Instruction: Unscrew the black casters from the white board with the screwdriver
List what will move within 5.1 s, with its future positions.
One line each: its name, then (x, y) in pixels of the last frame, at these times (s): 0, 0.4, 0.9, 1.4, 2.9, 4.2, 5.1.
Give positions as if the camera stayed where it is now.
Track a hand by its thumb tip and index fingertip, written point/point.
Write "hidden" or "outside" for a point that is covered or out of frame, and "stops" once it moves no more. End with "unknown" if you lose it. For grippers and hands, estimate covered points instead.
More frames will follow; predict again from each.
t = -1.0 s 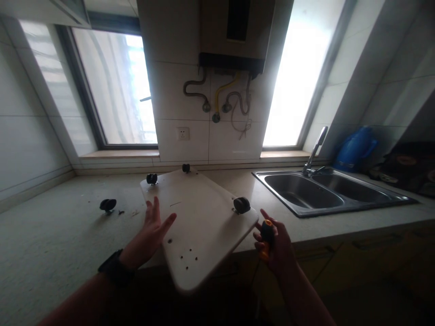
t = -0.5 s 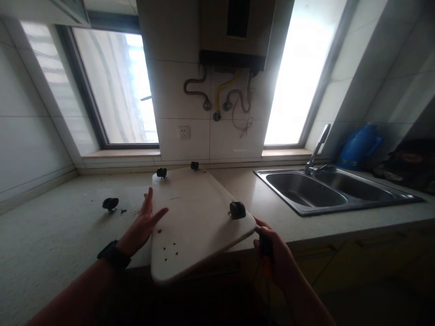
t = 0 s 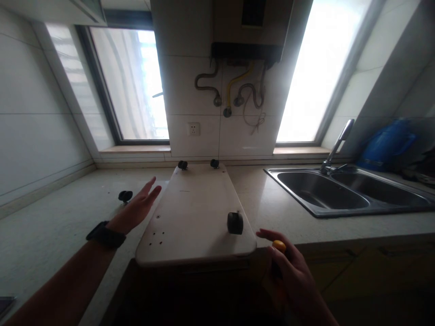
orange and black screwdriver: (277, 263) (263, 256) (262, 231) (263, 227) (247, 190) (238, 191) (235, 189)
left hand: (160, 192)/(157, 178) (188, 216)/(193, 200) (208, 240)/(214, 234) (209, 245)/(217, 240) (236, 224)/(237, 221) (237, 220)/(240, 217) (237, 218)/(233, 220)
right hand: (267, 244)/(260, 234) (246, 253)/(237, 234) (246, 233)/(236, 218) (249, 228)/(241, 218) (242, 173)/(248, 165) (224, 176)/(243, 172) (226, 183)/(226, 163)

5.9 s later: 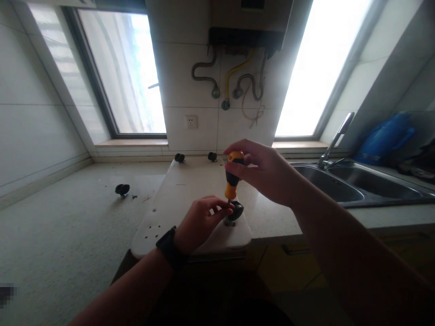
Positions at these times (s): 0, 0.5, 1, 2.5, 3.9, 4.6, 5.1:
right hand: (224, 167)/(225, 157) (220, 168)/(228, 156) (225, 172)/(221, 158) (226, 174)/(226, 163) (225, 171)/(235, 152) (215, 180)/(218, 157) (231, 174)/(226, 160)

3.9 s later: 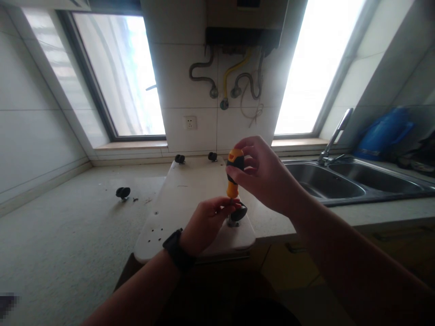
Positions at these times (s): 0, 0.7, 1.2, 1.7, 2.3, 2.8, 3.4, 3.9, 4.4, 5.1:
orange and black screwdriver: (234, 180) (231, 182) (236, 182) (235, 185) (236, 186) (232, 186) (235, 189) (240, 194) (231, 193) (242, 185)
left hand: (237, 207)/(242, 204) (238, 208)/(230, 210) (239, 208)/(238, 206) (241, 212)/(233, 212) (238, 212)/(243, 211) (241, 212)/(233, 212) (241, 217)/(232, 207) (242, 217)/(239, 219) (241, 221)/(229, 218) (239, 216)/(233, 217)
right hand: (226, 171)/(235, 152) (216, 180)/(219, 157) (233, 174)/(227, 160) (236, 183)/(225, 163) (240, 186)/(228, 163) (223, 186)/(232, 163) (238, 189)/(227, 170) (232, 186)/(228, 172) (226, 195)/(224, 172) (236, 184)/(236, 155)

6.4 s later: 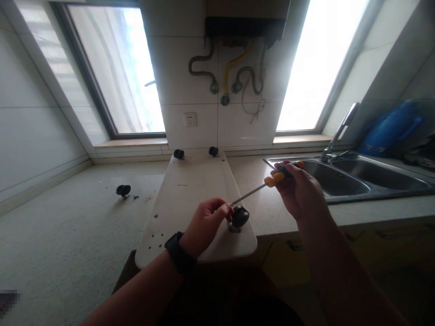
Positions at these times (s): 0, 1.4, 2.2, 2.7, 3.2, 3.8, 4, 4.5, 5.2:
orange and black screwdriver: (273, 180) (262, 221) stops
black caster wheel: (240, 216) (240, 216) (240, 216) (240, 216) (240, 216) (240, 216) (240, 216) (240, 216) (233, 206)
small metal screw: (230, 206) hidden hidden (132, 198) hidden hidden hidden hidden hidden
left hand: (229, 205)/(233, 215) (227, 204)/(231, 213) (124, 197)/(125, 202) (134, 200)/(132, 200) (130, 196)/(129, 200) (169, 174)/(175, 178) (210, 206)/(214, 195) (228, 221)/(228, 202) (227, 222)/(229, 204)
right hand: (286, 164)/(285, 164) (257, 202)/(253, 198) (254, 203)/(253, 200) (253, 203)/(252, 199) (253, 204)/(252, 199) (257, 203)/(255, 199) stops

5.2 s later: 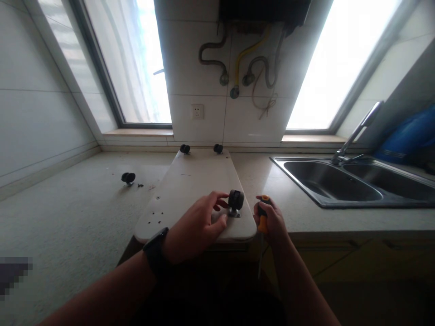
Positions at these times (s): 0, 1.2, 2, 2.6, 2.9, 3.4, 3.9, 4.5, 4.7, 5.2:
white board with casters: (198, 190) (197, 183) (199, 171) stops
orange and black screwdriver: (262, 222) (263, 161) (226, 139) (223, 141) (224, 140) (223, 140) (224, 141) (224, 140) stops
black caster wheel: (235, 201) (220, 192) (219, 179) stops
left hand: (228, 216)/(231, 199) (218, 232)/(210, 205) (219, 164)/(222, 161) (224, 169)/(227, 171) (224, 169)/(228, 171) (223, 171)/(227, 172) (224, 172)/(226, 173) (226, 170)/(228, 171) (227, 170)/(226, 171) (228, 169)/(223, 172)
right hand: (259, 202)/(259, 198) (267, 137)/(273, 129) (218, 132)/(222, 123) (214, 141)/(219, 130) (213, 141)/(221, 129) (213, 143)/(223, 132) (218, 146)/(219, 130) (217, 136)/(223, 126) (220, 137)/(224, 125) (218, 138)/(218, 125)

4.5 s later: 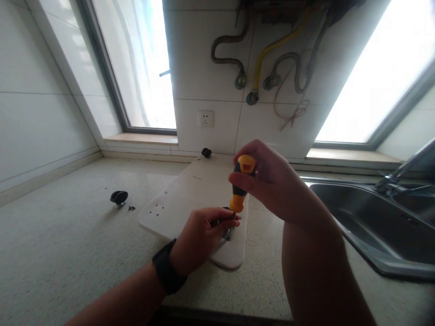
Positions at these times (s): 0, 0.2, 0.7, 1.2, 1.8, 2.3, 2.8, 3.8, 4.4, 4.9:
orange and black screwdriver: (240, 190) (240, 189) (242, 184) (241, 181) (239, 184) (244, 180) (237, 180) (239, 178) (241, 180) (244, 178)
left hand: (239, 222)/(241, 220) (241, 223)/(238, 220) (242, 223)/(234, 221) (243, 221)/(238, 221) (243, 224)/(231, 222) (240, 220)/(242, 222) (242, 221)/(231, 224) (241, 221)/(232, 221) (238, 224)/(240, 226) (241, 221)/(235, 222)
right hand: (229, 182)/(241, 164) (234, 186)/(241, 160) (230, 186)/(232, 159) (236, 185)/(233, 160) (239, 186)/(232, 153) (233, 172)/(234, 159) (232, 181)/(227, 156) (240, 179)/(234, 150) (241, 186)/(233, 152) (227, 180)/(233, 152)

